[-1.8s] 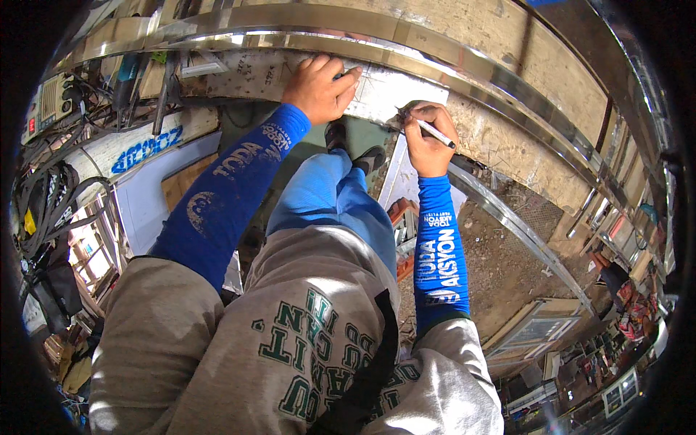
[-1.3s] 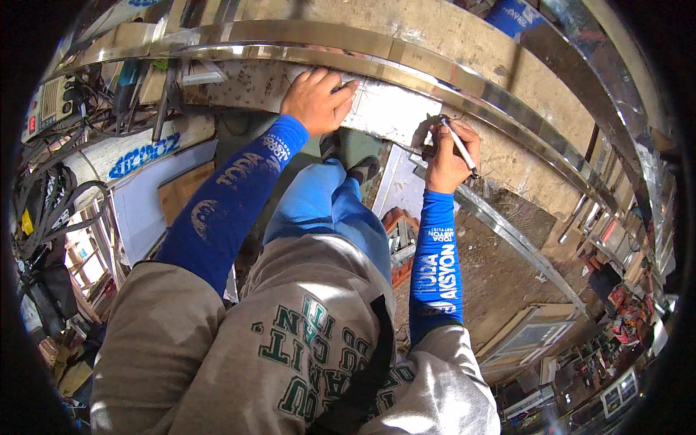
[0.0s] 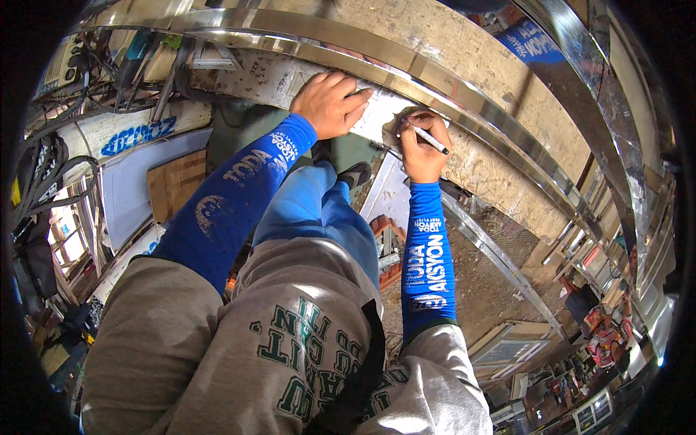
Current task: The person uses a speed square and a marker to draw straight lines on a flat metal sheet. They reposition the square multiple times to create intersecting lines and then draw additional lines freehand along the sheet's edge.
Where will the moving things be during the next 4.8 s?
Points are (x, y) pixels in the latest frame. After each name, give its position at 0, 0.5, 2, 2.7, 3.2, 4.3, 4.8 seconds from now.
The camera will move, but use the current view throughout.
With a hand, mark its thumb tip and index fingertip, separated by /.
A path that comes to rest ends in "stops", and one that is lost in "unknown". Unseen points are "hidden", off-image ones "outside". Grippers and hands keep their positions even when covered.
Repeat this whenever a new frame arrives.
white marker pen with black end: (428, 139) (429, 140) (414, 146) (413, 146) (414, 145) (411, 135) (413, 133)
left hand: (363, 108)/(369, 94) (363, 108)/(369, 94) (365, 108)/(372, 93) (365, 108)/(370, 94) (366, 108)/(371, 94) (359, 100)/(367, 89) (327, 88)/(331, 79)
right hand: (405, 125)/(411, 126) (406, 127)/(412, 126) (390, 133)/(396, 132) (390, 132)/(396, 132) (391, 131)/(396, 131) (390, 118)/(393, 117) (392, 116)/(396, 117)

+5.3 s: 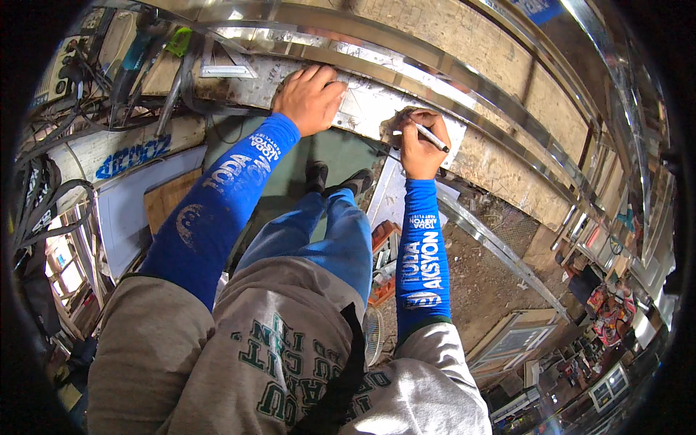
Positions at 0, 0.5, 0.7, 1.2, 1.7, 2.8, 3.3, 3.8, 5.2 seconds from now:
white marker pen with black end: (430, 136) (430, 138) (428, 137) (429, 137) (421, 148) (415, 140) (416, 134) (412, 124) (398, 134)
right hand: (408, 121)/(411, 122) (408, 123)/(410, 125) (406, 124)/(409, 124) (408, 125)/(410, 125) (402, 129)/(405, 130) (391, 130)/(395, 129) (392, 117)/(397, 117) (387, 111)/(391, 111) (374, 124)/(378, 124)

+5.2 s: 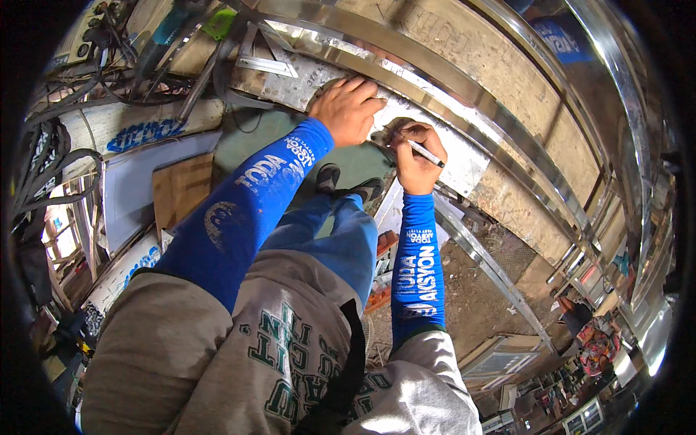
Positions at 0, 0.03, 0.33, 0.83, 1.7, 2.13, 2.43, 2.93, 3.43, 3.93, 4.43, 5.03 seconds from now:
white marker pen with black end: (424, 152) (424, 153) (423, 147) (423, 146) (421, 132) (422, 134) (421, 133) (419, 132) (426, 136) (408, 136) (405, 133) (416, 164)
left hand: (370, 115)/(381, 105) (370, 115)/(382, 104) (370, 111)/(381, 101) (371, 112)/(382, 101) (358, 108)/(367, 85) (355, 118)/(365, 89) (354, 116)/(366, 88) (354, 117)/(367, 88) (353, 116)/(366, 89) stops
right hand: (403, 139)/(407, 140) (402, 139)/(406, 140) (400, 135)/(405, 135) (402, 134)/(405, 135) (397, 116)/(402, 117) (398, 116)/(402, 119) (398, 115)/(402, 116) (396, 116)/(399, 117) (401, 121)/(404, 122) (383, 123)/(387, 122) (381, 121)/(385, 120) (396, 148)/(399, 149)

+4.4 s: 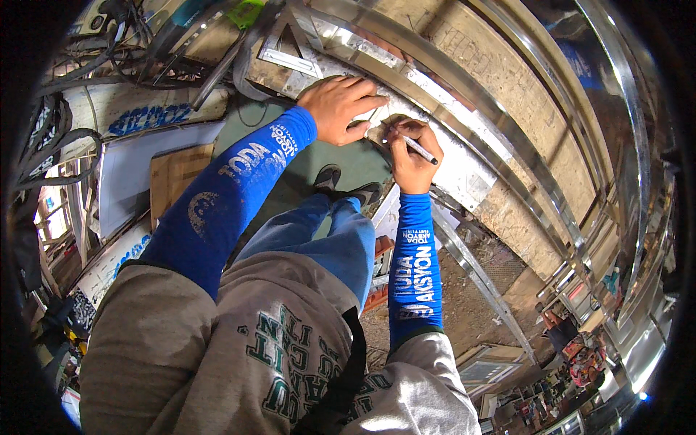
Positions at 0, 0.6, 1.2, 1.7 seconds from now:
white marker pen with black end: (419, 149) (427, 180) (419, 305) (397, 310)
left hand: (364, 125)/(386, 99) (363, 123)/(386, 98) (352, 259)/(363, 250) (351, 283)/(356, 271)
right hand: (396, 135)/(400, 134) (409, 163)/(412, 164) (399, 297)/(404, 289) (369, 312)/(377, 306)

